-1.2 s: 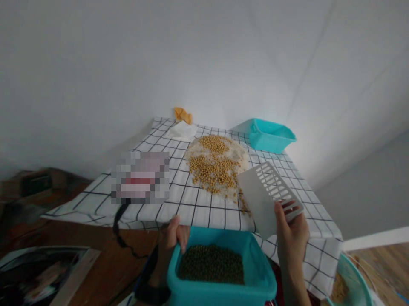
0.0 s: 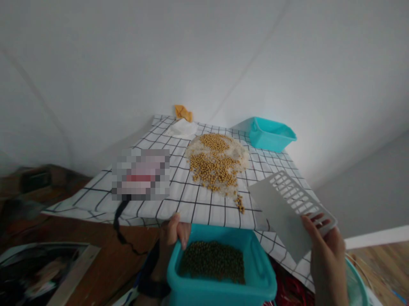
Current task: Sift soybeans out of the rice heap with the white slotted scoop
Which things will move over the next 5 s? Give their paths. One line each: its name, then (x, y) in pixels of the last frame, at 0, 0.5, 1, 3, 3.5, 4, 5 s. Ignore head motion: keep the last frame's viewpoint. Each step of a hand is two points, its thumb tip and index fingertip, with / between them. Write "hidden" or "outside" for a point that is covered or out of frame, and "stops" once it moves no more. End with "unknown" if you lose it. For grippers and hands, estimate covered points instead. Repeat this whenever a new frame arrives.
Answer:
white slotted scoop: (280, 213) (285, 214) (286, 217) (282, 232) (286, 218) (279, 216) (271, 211)

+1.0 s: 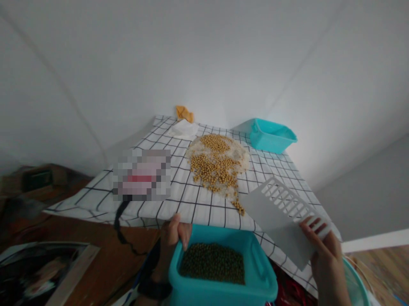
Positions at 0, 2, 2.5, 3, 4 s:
white slotted scoop: (286, 218) (282, 234) (286, 220) (279, 218) (271, 213)
right hand: (302, 225)/(304, 226) (302, 233)/(304, 230) (302, 224)/(305, 225) (295, 221)/(296, 222) (292, 214)/(295, 214)

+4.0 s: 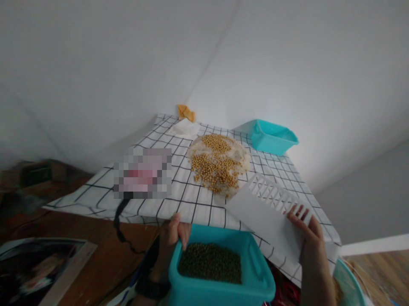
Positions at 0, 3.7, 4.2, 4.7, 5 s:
white slotted scoop: (269, 212) (271, 219) (252, 209) (239, 201) (260, 212)
right hand: (290, 214)/(293, 214) (284, 231)/(283, 232) (264, 218)/(265, 223) (255, 206)/(254, 211) (279, 211)/(279, 211)

